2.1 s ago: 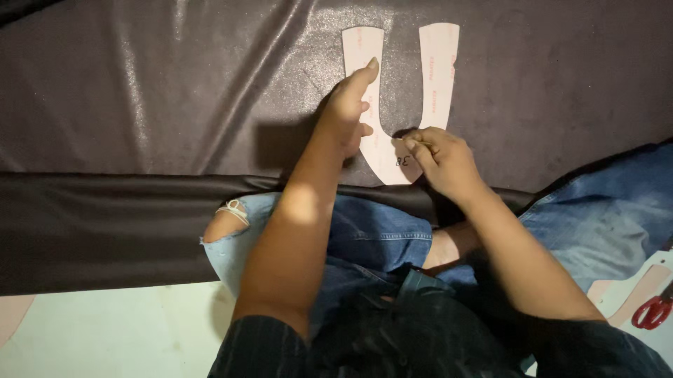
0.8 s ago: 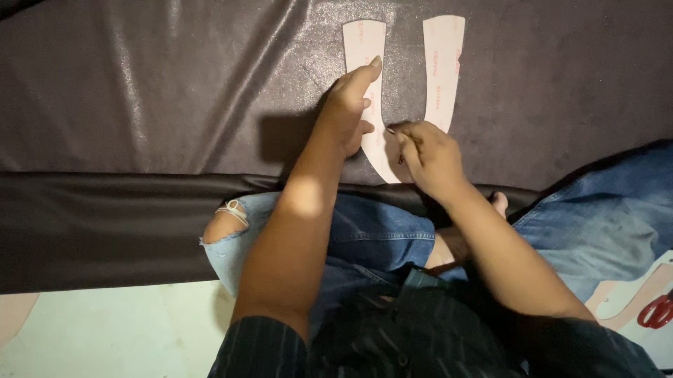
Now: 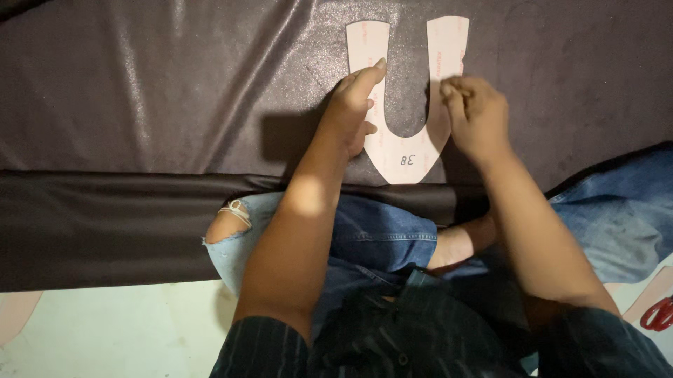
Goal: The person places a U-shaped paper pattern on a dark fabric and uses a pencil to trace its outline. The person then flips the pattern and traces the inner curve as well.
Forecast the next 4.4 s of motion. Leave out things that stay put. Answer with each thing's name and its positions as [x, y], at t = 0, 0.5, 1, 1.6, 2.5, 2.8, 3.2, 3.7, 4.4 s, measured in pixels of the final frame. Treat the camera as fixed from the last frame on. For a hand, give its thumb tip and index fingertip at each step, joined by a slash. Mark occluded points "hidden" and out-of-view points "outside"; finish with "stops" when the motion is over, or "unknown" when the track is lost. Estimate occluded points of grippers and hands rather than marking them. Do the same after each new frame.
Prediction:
pink U-shaped paper pattern marked 38: [406, 148] [413, 126] [405, 116] [405, 146] [440, 88] [458, 70] [442, 80] [433, 84] [450, 81]
thin yellow pencil: [459, 90] [466, 17] [453, 12] [440, 131] [488, 7] outside outside outside outside
left hand: [380, 68]/[377, 71] [390, 43]/[386, 52] [379, 31]/[376, 43] [379, 69]/[379, 73] outside/[412, 13] outside outside/[417, 9] outside/[405, 16] outside/[424, 14]
right hand: [449, 87]/[450, 84] [454, 18]/[452, 16] [443, 9]/[447, 10] [434, 135]/[434, 128] [483, 6]/[485, 9] outside outside outside outside

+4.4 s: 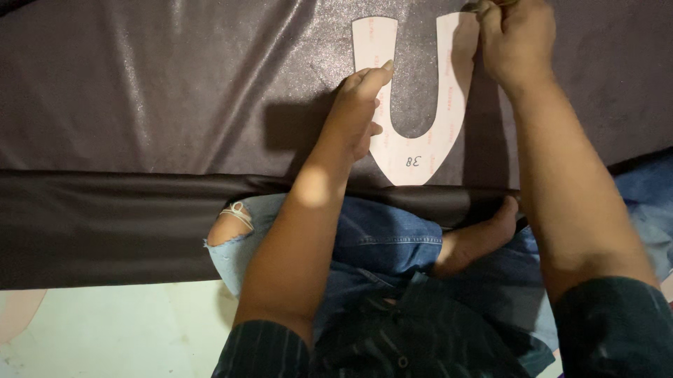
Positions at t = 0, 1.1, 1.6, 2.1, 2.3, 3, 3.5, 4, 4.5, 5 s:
pink U-shaped paper pattern marked 38: [411, 149] [403, 144] [405, 148] [404, 147] [407, 151] [406, 136] [410, 157] [397, 133] [414, 149] [426, 150]
thin yellow pencil: [495, 4] outside [496, 36] [488, 49] [492, 71] [490, 41] [489, 98] [450, 144] [475, 147] [503, 164]
left hand: [389, 68]/[385, 71] [376, 62]/[378, 65] [382, 66]/[382, 69] [377, 67]/[380, 70] [383, 71]/[385, 74] [382, 52]/[381, 57] [387, 80]/[383, 79] [371, 49]/[370, 53] [390, 73]/[388, 72] [445, 212]/[421, 203]
right hand: [492, 7]/[478, 8] [492, 6]/[480, 11] [497, 29]/[490, 30] [484, 52]/[476, 50] [485, 70]/[482, 67] [492, 39]/[485, 37] [481, 100]/[479, 95] [445, 149]/[442, 143] [466, 151]/[464, 145] [503, 162]/[496, 159]

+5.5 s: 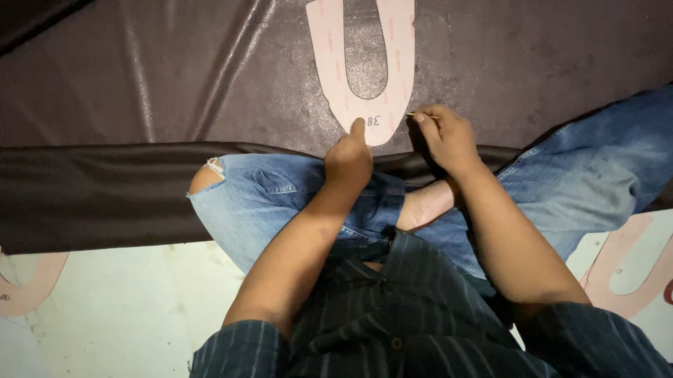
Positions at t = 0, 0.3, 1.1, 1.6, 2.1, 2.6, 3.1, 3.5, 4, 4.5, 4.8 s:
pink U-shaped paper pattern marked 38: [370, 109] [374, 109] [378, 111] [354, 109] [340, 108] [363, 123] [373, 127] [411, 103] [404, 111] [379, 120] [358, 110]
thin yellow pencil: [424, 116] [410, 126] [388, 146] [349, 146] [340, 142] [387, 153] [432, 117] [455, 120] [405, 145] [419, 122] [349, 137]
left hand: [362, 141]/[361, 128] [365, 140]/[367, 125] [358, 137]/[369, 123] [336, 132]/[351, 124] [318, 135]/[337, 119] [341, 149]/[358, 136] [352, 152]/[366, 139] [391, 130]/[404, 118] [379, 137]/[398, 125] [377, 156]/[372, 144] [372, 163]/[372, 166]
right hand: [420, 114]/[420, 111] [410, 122]/[410, 120] [390, 149]/[384, 142] [348, 150]/[342, 143] [337, 145]/[333, 139] [389, 153]/[388, 149] [429, 116]/[426, 111] [458, 120]/[452, 115] [402, 150]/[396, 142] [411, 127]/[405, 122] [338, 143]/[332, 138]

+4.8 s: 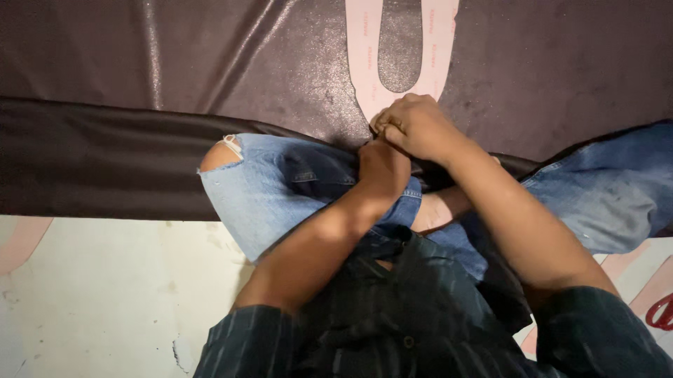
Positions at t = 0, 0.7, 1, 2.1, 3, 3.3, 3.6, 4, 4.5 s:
pink U-shaped paper pattern marked 38: [392, 98] [362, 47] [369, 49] outside outside outside outside outside outside
thin yellow pencil: [391, 124] [352, 60] [347, 61] outside outside outside outside outside outside
left hand: [400, 153]/[398, 156] [385, 131]/[377, 132] [382, 122]/[378, 125] [363, 24]/[352, 9] outside outside outside outside/[335, 0] outside
right hand: [379, 128]/[373, 123] [343, 64]/[339, 58] [343, 66]/[344, 63] outside outside outside outside outside outside

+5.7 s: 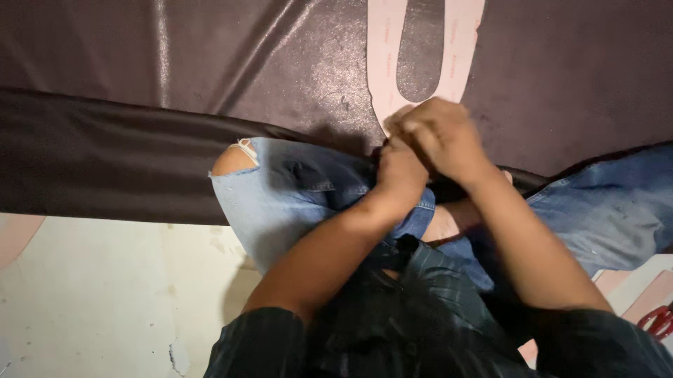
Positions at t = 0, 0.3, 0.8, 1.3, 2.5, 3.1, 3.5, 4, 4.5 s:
pink U-shaped paper pattern marked 38: [406, 104] [418, 108] [416, 86] [425, 83] [424, 100] [295, 8] [324, 9] outside [399, 13]
thin yellow pencil: [408, 127] [437, 132] [439, 121] [501, 62] [478, 112] [511, 88] [547, 67] [574, 90] [551, 100]
left hand: [419, 151]/[413, 136] [401, 125]/[404, 103] [412, 106]/[406, 79] [427, 102]/[420, 75] [416, 81]/[389, 74] [356, 8]/outside outside [415, 11]/outside [453, 76]/[454, 63]
right hand: [416, 128]/[411, 123] [444, 134]/[438, 133] [441, 122]/[437, 121] [498, 61]/[498, 60] [482, 115]/[474, 110] [503, 86]/[492, 86] [550, 63]/[536, 55] [572, 71]/[548, 74] [540, 98]/[523, 97]

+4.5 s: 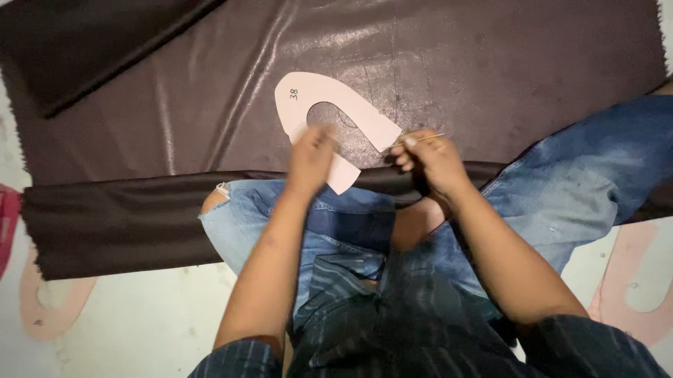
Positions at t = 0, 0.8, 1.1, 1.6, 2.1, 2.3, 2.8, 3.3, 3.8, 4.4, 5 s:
pink U-shaped paper pattern marked 38: [305, 99] [291, 50] [291, 50] [291, 50] [291, 50] [291, 50] [291, 50] [291, 50] [291, 50] [291, 50] [280, 16]
thin yellow pencil: [421, 140] [409, 121] [454, 83] [404, 103] [405, 110] [419, 100] [428, 90] [451, 80] [418, 93] [441, 55] [378, 20]
left hand: [330, 139]/[331, 129] [377, 136]/[378, 147] [395, 135]/[390, 146] [389, 121]/[387, 120] [360, 117]/[363, 121] [373, 120]/[377, 115] [393, 108]/[382, 111] [317, 51]/[364, 36] [269, 16]/outside [246, 14]/outside [266, 37]/[255, 33]
right hand: [409, 140]/[399, 142] [399, 129]/[389, 130] [439, 85]/[432, 90] [400, 103]/[395, 109] [391, 120]/[383, 117] [399, 111]/[393, 104] [407, 105]/[407, 95] [420, 96]/[424, 83] [392, 95]/[393, 89] [439, 51]/[415, 52] [365, 32]/[373, 19]

